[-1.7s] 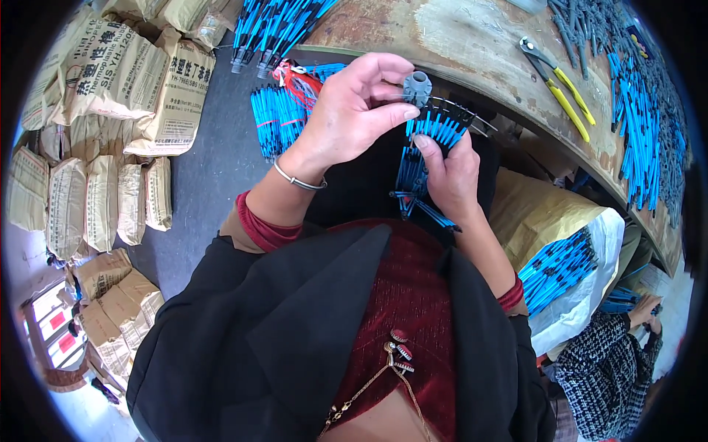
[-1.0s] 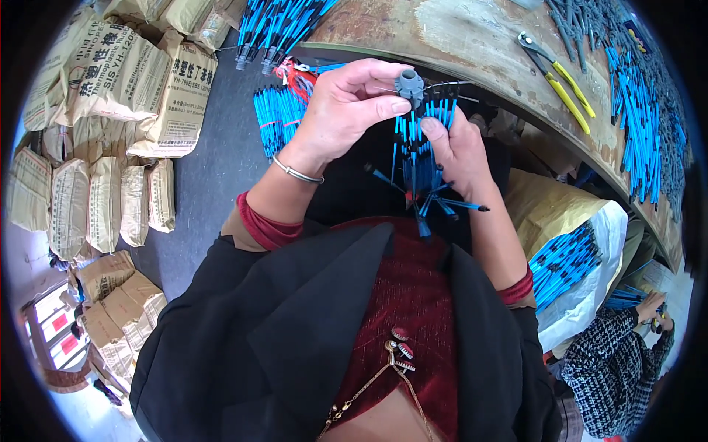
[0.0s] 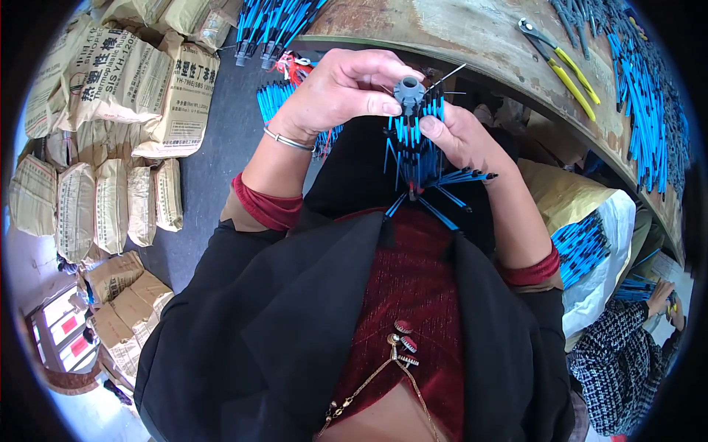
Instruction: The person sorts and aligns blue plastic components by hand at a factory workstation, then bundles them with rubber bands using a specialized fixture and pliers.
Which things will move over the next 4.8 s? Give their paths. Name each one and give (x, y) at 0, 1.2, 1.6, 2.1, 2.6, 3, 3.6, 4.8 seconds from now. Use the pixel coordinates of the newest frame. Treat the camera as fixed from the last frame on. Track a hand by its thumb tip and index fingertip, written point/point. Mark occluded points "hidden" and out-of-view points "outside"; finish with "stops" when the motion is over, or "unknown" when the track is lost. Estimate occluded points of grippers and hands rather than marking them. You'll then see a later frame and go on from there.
bundle of blue plastic ribs: (416, 146) (416, 137) (401, 132) (408, 143) (394, 144) (390, 148) (391, 139) (411, 170)
gray notched plastic hub: (409, 92) (398, 75) (387, 63) (389, 85) (371, 76) (364, 92) (356, 79) (412, 104)
yellow-handled pliers: (556, 62) (556, 62) (556, 62) (556, 62) (556, 62) (556, 62) (556, 62) (494, 125)
left hand: (395, 114)/(417, 79) (405, 98)/(392, 62) (397, 92)/(392, 74) (400, 107)/(403, 77) (398, 93)/(391, 69) (388, 114)/(393, 84) (385, 81)/(385, 80) (455, 157)/(443, 113)
right hand: (418, 119)/(409, 126) (422, 107)/(424, 97) (404, 103)/(414, 95) (411, 113)/(415, 114) (397, 113)/(399, 101) (401, 120)/(400, 115) (428, 114)/(430, 98) (509, 132)/(489, 108)

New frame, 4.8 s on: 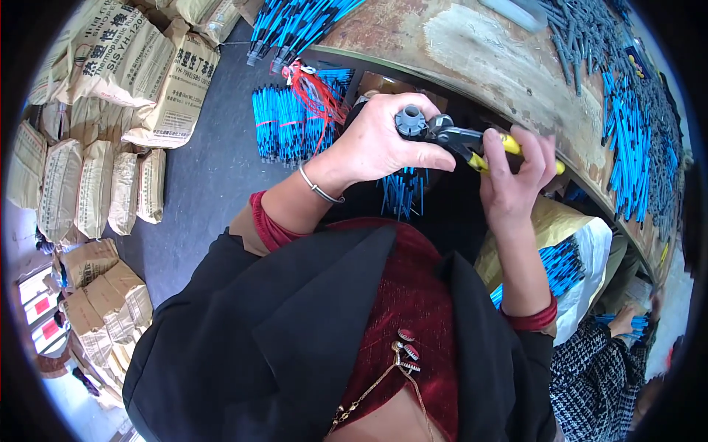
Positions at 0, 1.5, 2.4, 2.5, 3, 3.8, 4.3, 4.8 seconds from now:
bundle of blue plastic ribs: (403, 182) (381, 200) (401, 199) (401, 198) (404, 195) (401, 188) (400, 196) (404, 200)
gray notched plastic hub: (410, 122) (437, 137) (424, 144) (420, 143) (422, 133) (420, 129) (430, 150) (432, 159)
yellow-handled pliers: (482, 147) (493, 193) (482, 180) (474, 183) (481, 177) (486, 168) (477, 213) (474, 220)
left hand: (445, 173)/(438, 132) (455, 196)/(459, 155) (455, 185)/(453, 155) (450, 182)/(446, 155) (452, 172)/(445, 147) (441, 177)/(450, 135) (441, 199)/(458, 164) (438, 210)/(453, 177)
right hand: (496, 155)/(480, 132) (501, 249)/(487, 196) (504, 218)/(494, 162) (492, 212)/(485, 174) (494, 218)/(495, 215) (499, 179)/(498, 155) (485, 265)/(469, 220) (484, 269)/(470, 212)

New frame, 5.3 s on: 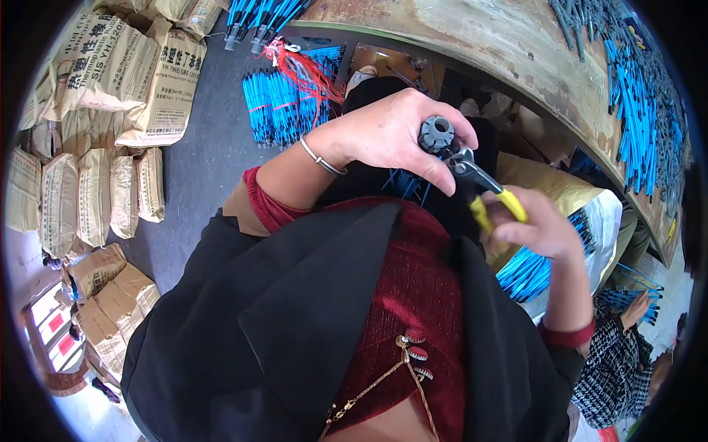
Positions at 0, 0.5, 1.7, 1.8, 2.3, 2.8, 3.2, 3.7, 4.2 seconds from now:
bundle of blue plastic ribs: (408, 181) (412, 180) (402, 170) (406, 170) (408, 156) (395, 128) (474, 132) (463, 186) (442, 202)
gray notched plastic hub: (436, 134) (443, 128) (400, 111) (403, 111) (402, 92) (359, 38) hidden hidden hidden
yellow-handled pliers: (485, 192) (490, 178) (461, 175) (459, 176) (450, 157) (552, 57) (562, 77) stops
left hand: (448, 187)/(464, 153) (456, 178)/(462, 146) (426, 160)/(437, 131) (427, 158)/(438, 129) (433, 131)/(439, 107) (401, 59)/(402, 56) (326, 18)/(346, 26) (421, 165)/(430, 151) (409, 169)/(421, 178)
right hand: (496, 237)/(486, 186) (507, 226)/(504, 154) (463, 202)/(465, 191) (461, 200)/(458, 194) (457, 177)/(463, 171) (539, 97)/(547, 82) (501, 166)/(524, 119) (457, 203)/(473, 177) (440, 217)/(450, 195)

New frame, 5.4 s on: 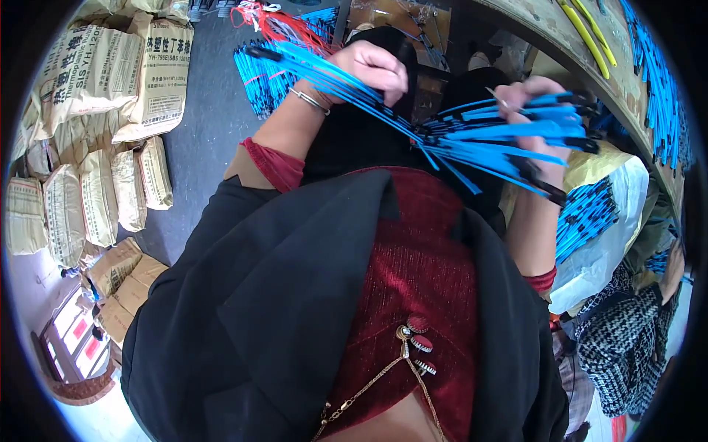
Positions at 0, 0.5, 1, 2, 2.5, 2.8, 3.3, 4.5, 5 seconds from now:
bundle of blue plastic ribs: (448, 135) (462, 119) (464, 114) (446, 82) (428, 100) (420, 84) (439, 105) (478, 95) (457, 106)
left hand: (399, 87)/(396, 95) (444, 96)/(442, 102) (449, 98)/(448, 102) (449, 98)/(450, 69) (424, 112)/(434, 86) (422, 74)/(428, 59) (444, 118)/(443, 104) unknown
right hand: (506, 113)/(518, 80) (492, 104)/(509, 73) (490, 96)/(506, 65) (444, 80)/(478, 47) (440, 172)/(464, 61) (456, 146)/(444, 72) (431, 138)/(439, 112) (467, 104)/(472, 84) (449, 118)/(452, 92)

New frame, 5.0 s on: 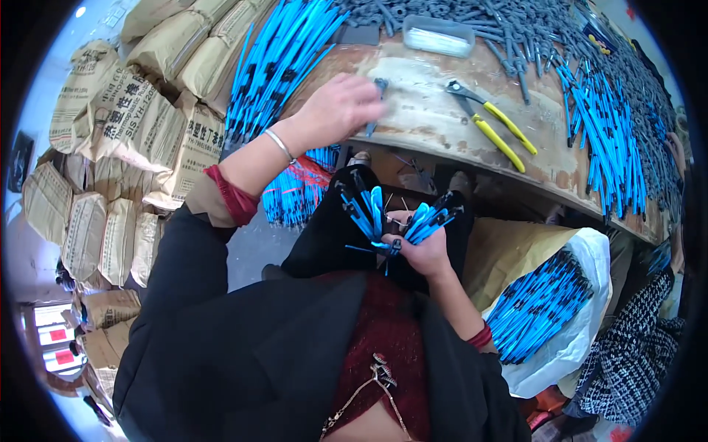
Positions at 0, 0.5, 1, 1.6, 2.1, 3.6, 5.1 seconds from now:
bundle of blue plastic ribs: (393, 230) (374, 246) (367, 243) (365, 242) (369, 237) (383, 257) (382, 241)
gray plastic stem with notched head: (376, 102) (368, 131) (360, 230) (357, 227) (364, 227) (389, 241) (395, 229)
left hand: (371, 118)/(383, 108) (368, 139)/(369, 120) (340, 235)/(376, 198) (322, 239)/(367, 213) (344, 231)/(373, 216) (378, 251)/(386, 233) (371, 226)/(391, 187)
right hand: (386, 240)/(390, 219) (372, 258)/(381, 242) (365, 259)/(379, 242) (368, 255)/(379, 233) (369, 251)/(382, 226) (388, 262)/(395, 249) (383, 253)/(383, 212)

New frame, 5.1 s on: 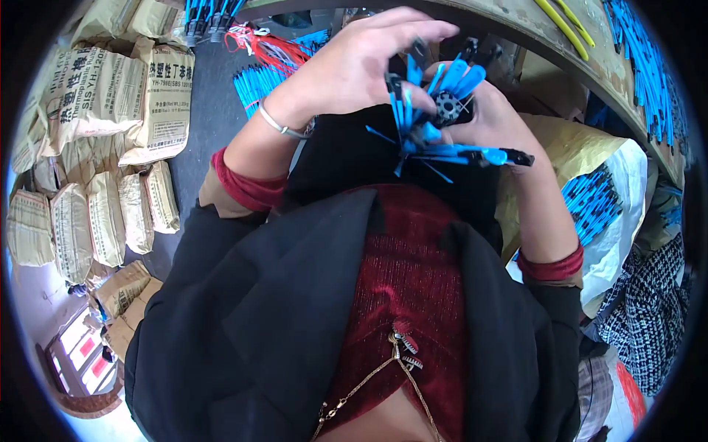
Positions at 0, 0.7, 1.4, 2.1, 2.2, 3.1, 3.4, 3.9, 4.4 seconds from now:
bundle of blue plastic ribs: (437, 122) (425, 105) (416, 105) (421, 94) (420, 94) (432, 118) (441, 127) (426, 102) (423, 109)
yellow-handled pliers: (560, 14) (560, 14) (560, 14) (560, 14) (560, 14) (539, 155) (517, 148) (486, 136) (472, 150)
gray plastic stem with notched head: (447, 107) (424, 95) (415, 96) (417, 80) (417, 84) (425, 114) (435, 121) (422, 95) (416, 103)
left hand: (426, 98)/(451, 46) (432, 119)/(419, 87) (422, 120)/(417, 93) (441, 102)/(430, 71) (438, 101)/(426, 69) (443, 137)/(445, 113) (451, 152)/(454, 121) (444, 126)/(443, 97) (427, 140)/(441, 114)
right hand: (432, 140)/(428, 86) (422, 118)/(439, 81) (423, 118)/(422, 92) (443, 101)/(438, 89) (477, 74)/(473, 62) (506, 175)/(528, 124) (533, 145)/(521, 132) (499, 159)/(494, 120) (470, 217)/(462, 144)

